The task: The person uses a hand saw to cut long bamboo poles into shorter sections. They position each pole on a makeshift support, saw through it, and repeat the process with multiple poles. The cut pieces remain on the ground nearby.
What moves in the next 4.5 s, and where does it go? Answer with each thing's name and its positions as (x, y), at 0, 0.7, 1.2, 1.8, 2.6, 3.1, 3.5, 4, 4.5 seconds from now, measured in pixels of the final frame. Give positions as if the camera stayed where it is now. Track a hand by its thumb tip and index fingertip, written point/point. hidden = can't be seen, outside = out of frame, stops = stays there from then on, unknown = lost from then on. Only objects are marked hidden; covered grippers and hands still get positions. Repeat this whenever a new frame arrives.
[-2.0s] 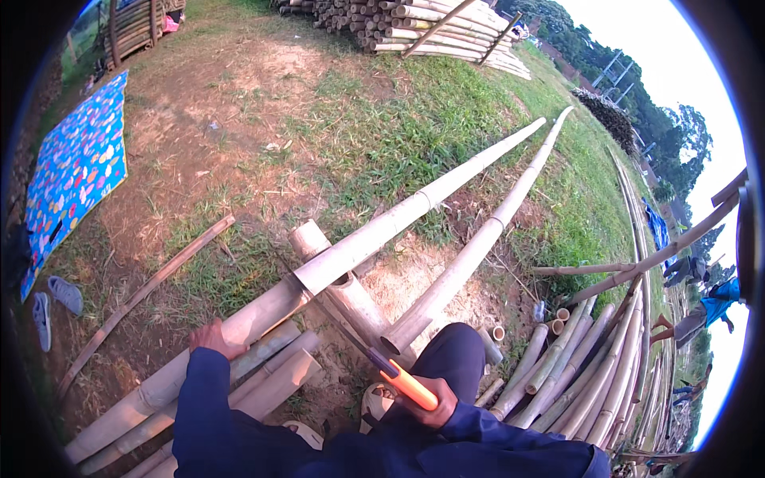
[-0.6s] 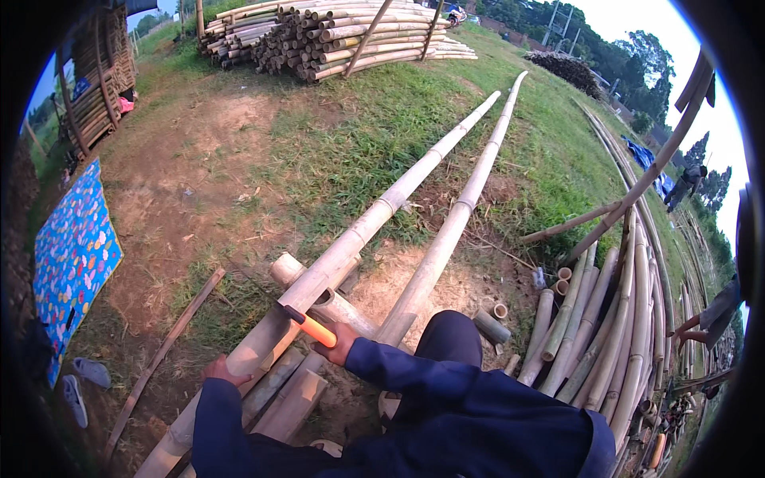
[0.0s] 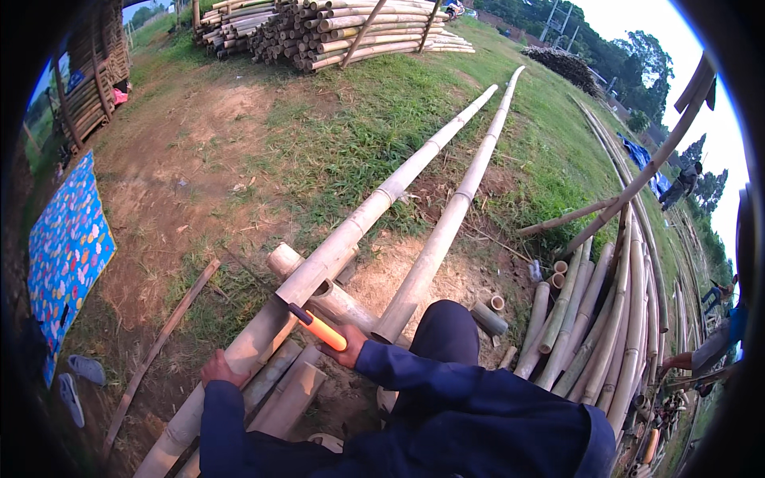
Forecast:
hand saw with orange handle: (294, 310) (350, 354) (324, 336) (362, 361) (309, 312) (318, 314) (385, 361) (376, 359) (387, 361)
right hand: (320, 351)/(328, 345) (382, 389)/(379, 382) (357, 375)/(364, 371) (398, 400)/(399, 394) (346, 357)/(354, 359) (350, 354)/(353, 353) (412, 394)/(405, 382) (398, 390)/(393, 382) (411, 394)/(403, 382)

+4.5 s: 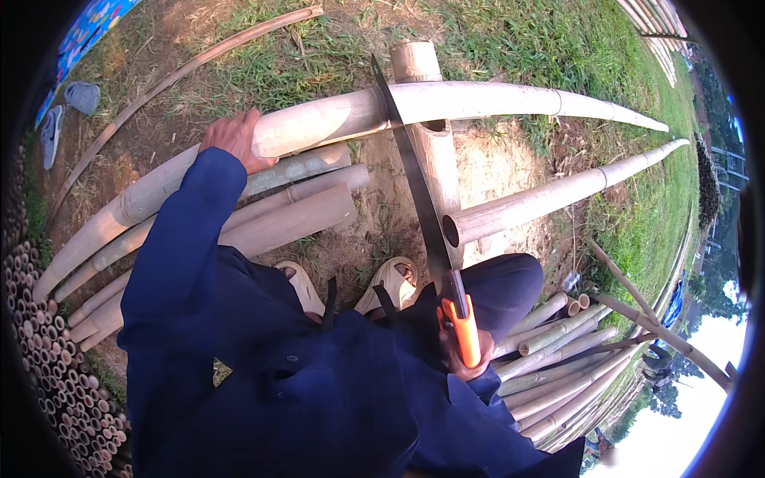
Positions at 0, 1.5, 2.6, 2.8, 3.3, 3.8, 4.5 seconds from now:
hand saw with orange handle: (447, 263) (437, 216) (448, 252) (427, 142) (432, 164) (436, 172) (418, 118)
right hand: (441, 318)/(443, 298) (432, 289)/(435, 279) (441, 305)/(443, 287) (426, 222)/(427, 224) (431, 238)/(433, 239) (433, 241)/(434, 239) (414, 202)/(419, 206)

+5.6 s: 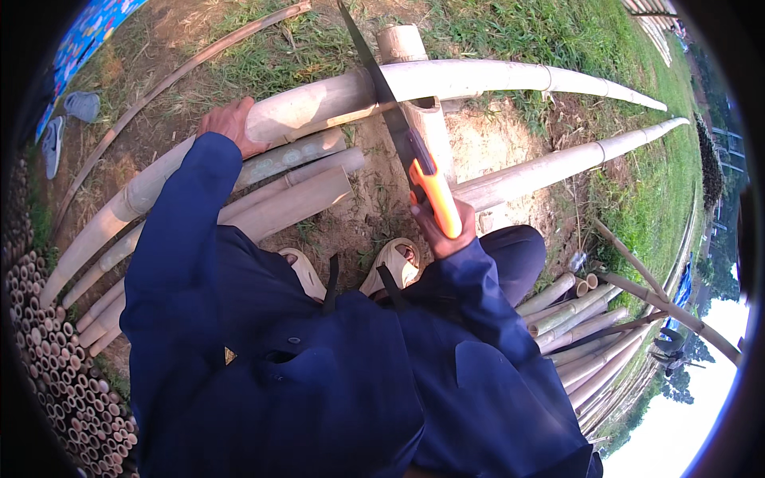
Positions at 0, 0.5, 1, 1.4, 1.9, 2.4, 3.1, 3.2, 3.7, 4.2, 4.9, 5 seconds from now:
hand saw with orange handle: (410, 133) (401, 122) (403, 116) (406, 107) (400, 104) (386, 77) (385, 77) (387, 75) (383, 82) stops
left hand: (259, 145)/(247, 103) (258, 142)/(249, 103) (262, 144)/(250, 104) (266, 141)/(254, 102) (267, 145)/(251, 108) (274, 142)/(253, 106) (273, 140)/(252, 103) (274, 139)/(253, 103) (268, 144)/(247, 109) stops
right hand: (416, 215)/(420, 215) (402, 201)/(407, 203) (401, 195)/(406, 200) (419, 193)/(419, 194) (413, 185)/(413, 182) (388, 143)/(403, 116) (378, 135)/(384, 127) (381, 141)/(384, 128) (479, 114)/(451, 124) (434, 115)/(432, 127) (419, 133)/(426, 139) (419, 132)/(426, 137)

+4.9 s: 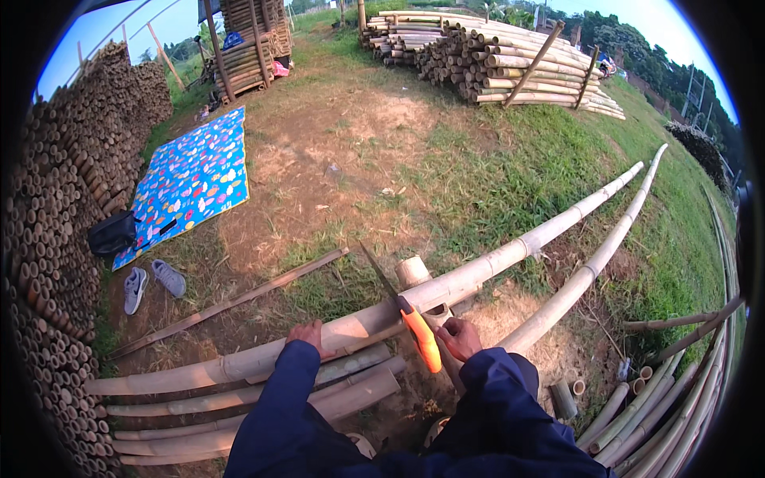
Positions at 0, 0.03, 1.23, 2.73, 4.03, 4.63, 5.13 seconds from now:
hand saw with orange handle: (402, 302) (402, 302) (437, 356) (446, 372) (408, 307) (421, 331) (415, 321)
right hand: (437, 329)/(445, 332) (437, 328)/(444, 330) (453, 401)/(454, 392) (460, 412)/(460, 402) (427, 358)/(431, 361) (438, 379)/(440, 379) (434, 371)/(438, 371)

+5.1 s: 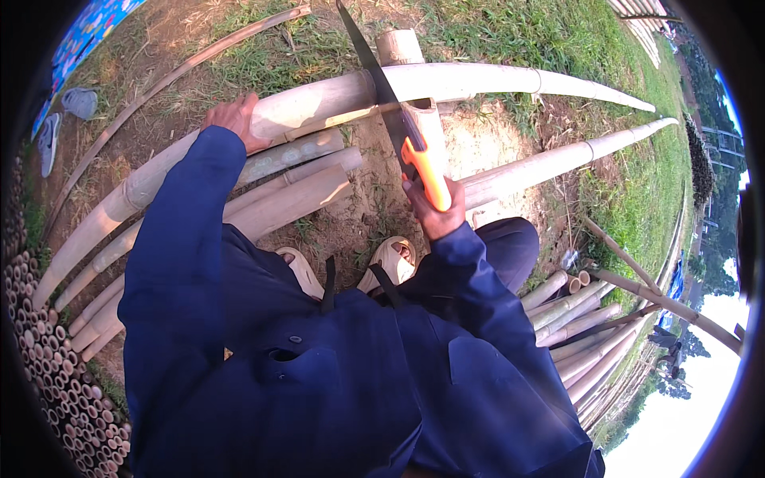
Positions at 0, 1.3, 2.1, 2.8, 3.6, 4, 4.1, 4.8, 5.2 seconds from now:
hand saw with orange handle: (403, 116) (391, 99) (401, 103) stops
left hand: (265, 142)/(253, 106) (263, 137)/(248, 98) (270, 112)/(262, 78) (264, 125)/(255, 89) (224, 217)/(228, 184) (241, 218)/(236, 182) (242, 217)/(235, 179) (210, 169)/(199, 155) (208, 156)/(196, 145)
right hand: (409, 191)/(413, 192) (380, 164)/(397, 143) (426, 299)/(495, 273) unknown

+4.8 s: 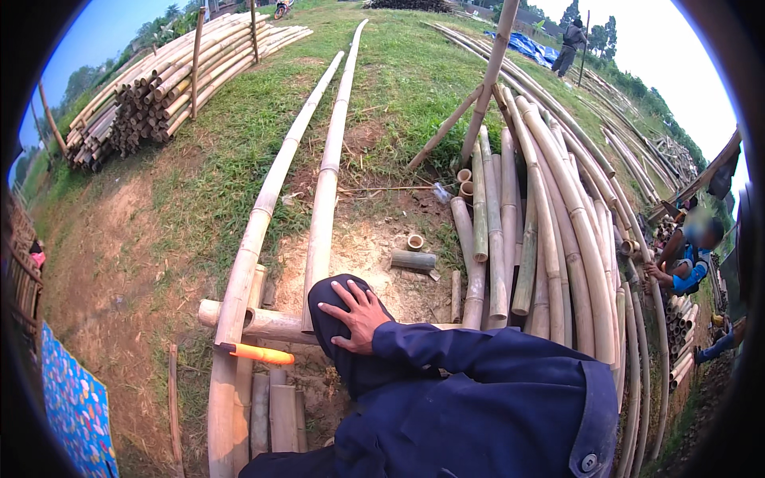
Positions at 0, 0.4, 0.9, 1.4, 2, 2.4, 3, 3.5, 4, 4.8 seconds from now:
hand saw with orange handle: (225, 347) (225, 347) (225, 347) (225, 347) (226, 346) (227, 347) (277, 355) (282, 357) (292, 357) (237, 347)
left hand: (244, 457)/(233, 458) (238, 454)/(228, 456) (205, 436)/(201, 438) (100, 377)/(117, 378) (191, 410)/(188, 423) (241, 416)/(203, 407) (243, 416)/(218, 414) stops

